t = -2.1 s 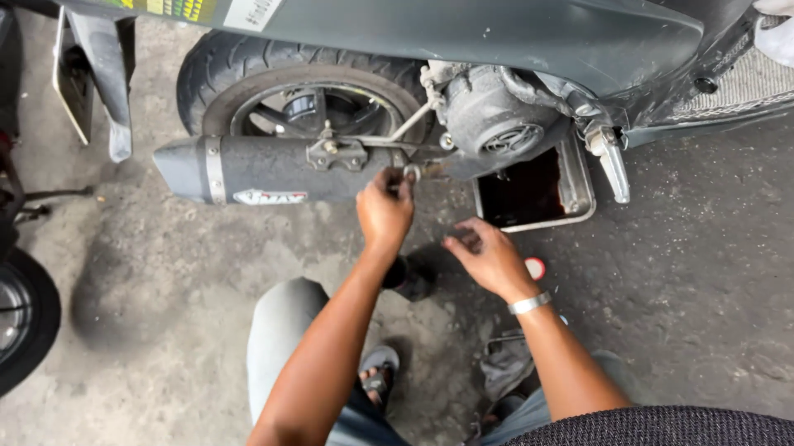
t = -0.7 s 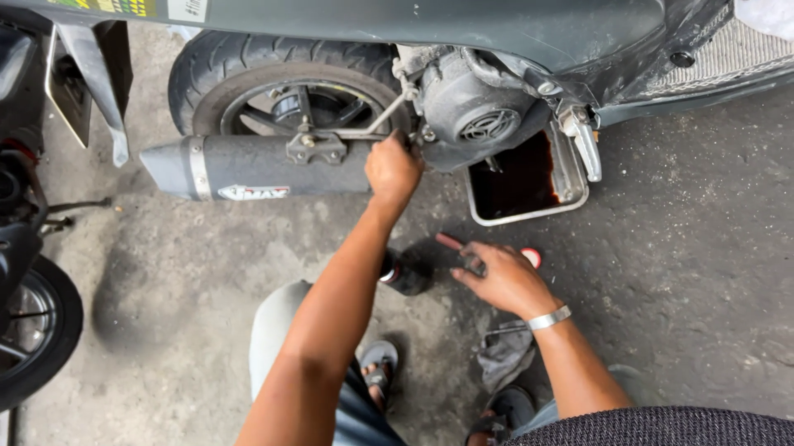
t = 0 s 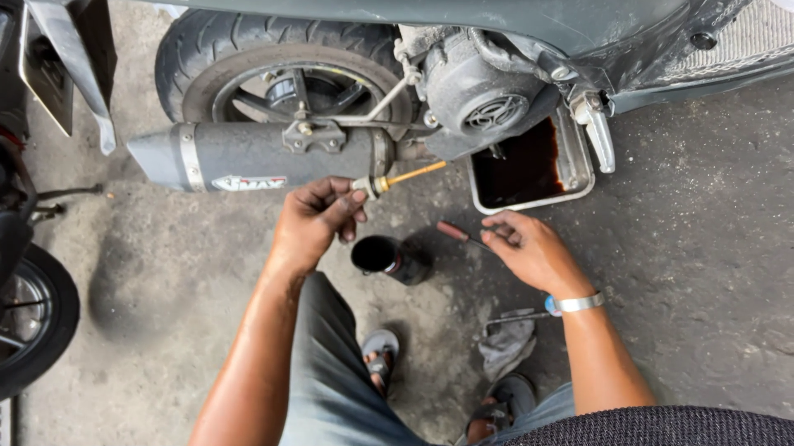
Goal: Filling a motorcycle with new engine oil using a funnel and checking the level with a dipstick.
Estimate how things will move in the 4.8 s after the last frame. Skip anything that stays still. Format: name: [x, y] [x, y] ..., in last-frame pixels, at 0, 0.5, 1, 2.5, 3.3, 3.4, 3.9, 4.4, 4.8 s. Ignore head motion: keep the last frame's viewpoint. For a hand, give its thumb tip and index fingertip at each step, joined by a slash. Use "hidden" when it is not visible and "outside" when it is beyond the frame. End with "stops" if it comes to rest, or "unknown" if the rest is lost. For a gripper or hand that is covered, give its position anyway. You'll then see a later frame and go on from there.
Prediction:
yellow oil dipstick with grey cap: [397, 180] [396, 180] [398, 176] [446, 229] [414, 119] [423, 113] [431, 112] [403, 132] [374, 198]
grey stained rag: [506, 346] [506, 346] [506, 346] [523, 307] [534, 306] [533, 305] [531, 304] [542, 298] [531, 300]
left hand: [358, 197]/[363, 193] [359, 196]/[364, 197] [362, 192]/[366, 192] [400, 219]/[408, 214] [412, 128]/[406, 124] [421, 125]/[416, 121] [423, 121]/[422, 118] [387, 143]/[382, 141] [335, 210]/[338, 212]
right hand: [487, 240]/[484, 225] [487, 238]/[483, 225] [488, 239]/[484, 226] [525, 282]/[527, 269] [526, 282]/[529, 268] [526, 283]/[529, 267] [523, 280]/[530, 268] [533, 270]/[538, 254] [528, 263]/[536, 262]

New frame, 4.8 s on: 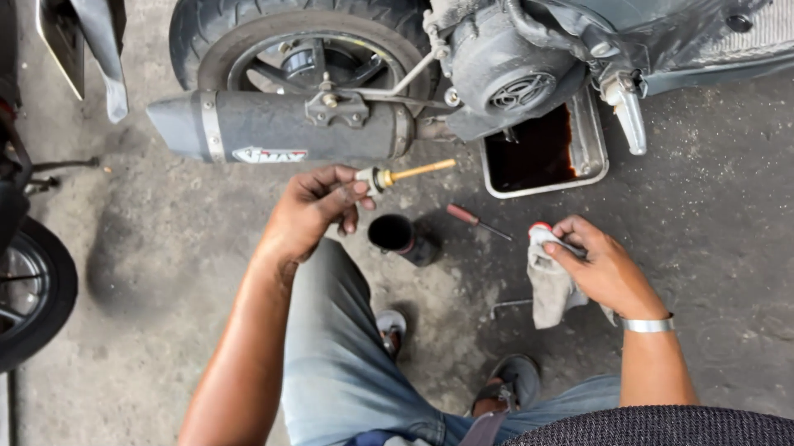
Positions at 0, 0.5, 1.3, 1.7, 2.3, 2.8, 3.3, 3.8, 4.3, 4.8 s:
left hand: [363, 186]/[364, 188] [368, 192]/[370, 197] [441, 100]/[444, 90] [445, 96]/[432, 98] [442, 98]/[427, 97] [453, 106]/[442, 90] [442, 99]/[442, 96] [447, 104]/[444, 92] [441, 98]/[430, 93] [453, 106]/[452, 89]
right hand: [549, 246]/[555, 245] [547, 248]/[551, 249] [546, 252]/[550, 236] [551, 252]/[553, 237] [550, 247]/[551, 234] [549, 241]/[550, 230] [551, 239]/[552, 228] [546, 236]/[546, 225] [538, 233]/[538, 222] [538, 233]/[539, 222]

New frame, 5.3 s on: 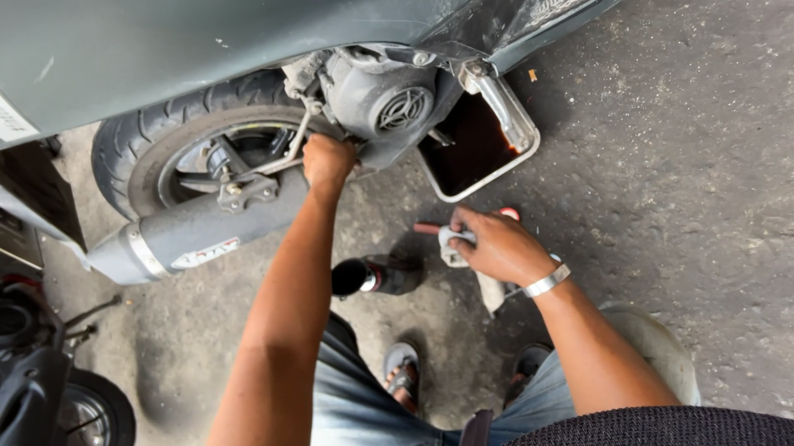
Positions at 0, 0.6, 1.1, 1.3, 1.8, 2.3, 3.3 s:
grey stained rag: [481, 275] [482, 277] [487, 267] [488, 257] [489, 246] [494, 245] [477, 247]
left hand: [344, 146]/[331, 152] [348, 153]/[348, 145] [350, 145]/[341, 139] [347, 143]/[337, 146] [342, 146]/[345, 144] [346, 142]/[348, 156] [350, 152]/[340, 149]
right hand: [458, 244]/[457, 232] [458, 246]/[456, 232] [469, 234]/[469, 221] [474, 222]/[476, 206] [483, 213]/[490, 201] [488, 213]/[497, 203] [463, 219]/[467, 204]

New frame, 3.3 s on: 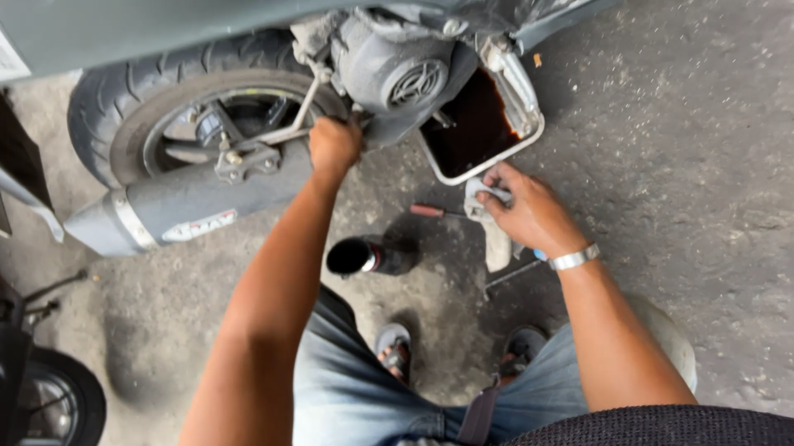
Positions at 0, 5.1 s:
right hand: [480, 198]/[483, 183] [326, 143]/[312, 166]

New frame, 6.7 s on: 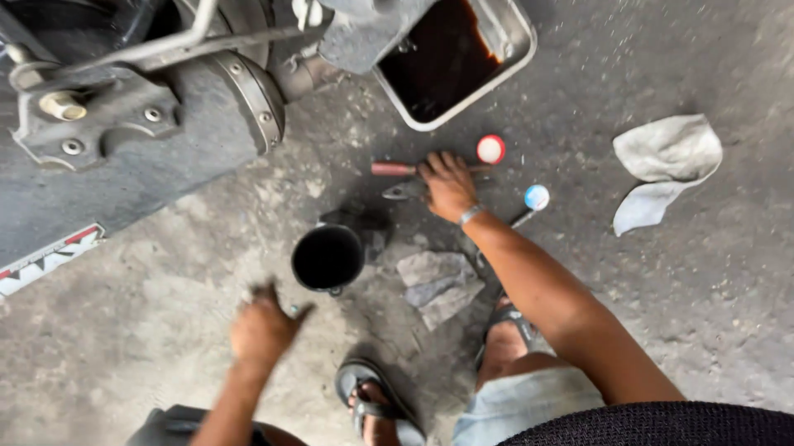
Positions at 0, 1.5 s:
white cloth: [665, 161] [558, 182]
red-handled screwdriver: [407, 168] [575, 170]
pliers: [412, 191] [595, 183]
left hand: [315, 306]/[271, 279] [320, 283]/[304, 213]
right hand: [424, 197]/[421, 169] [576, 195]/[589, 172]

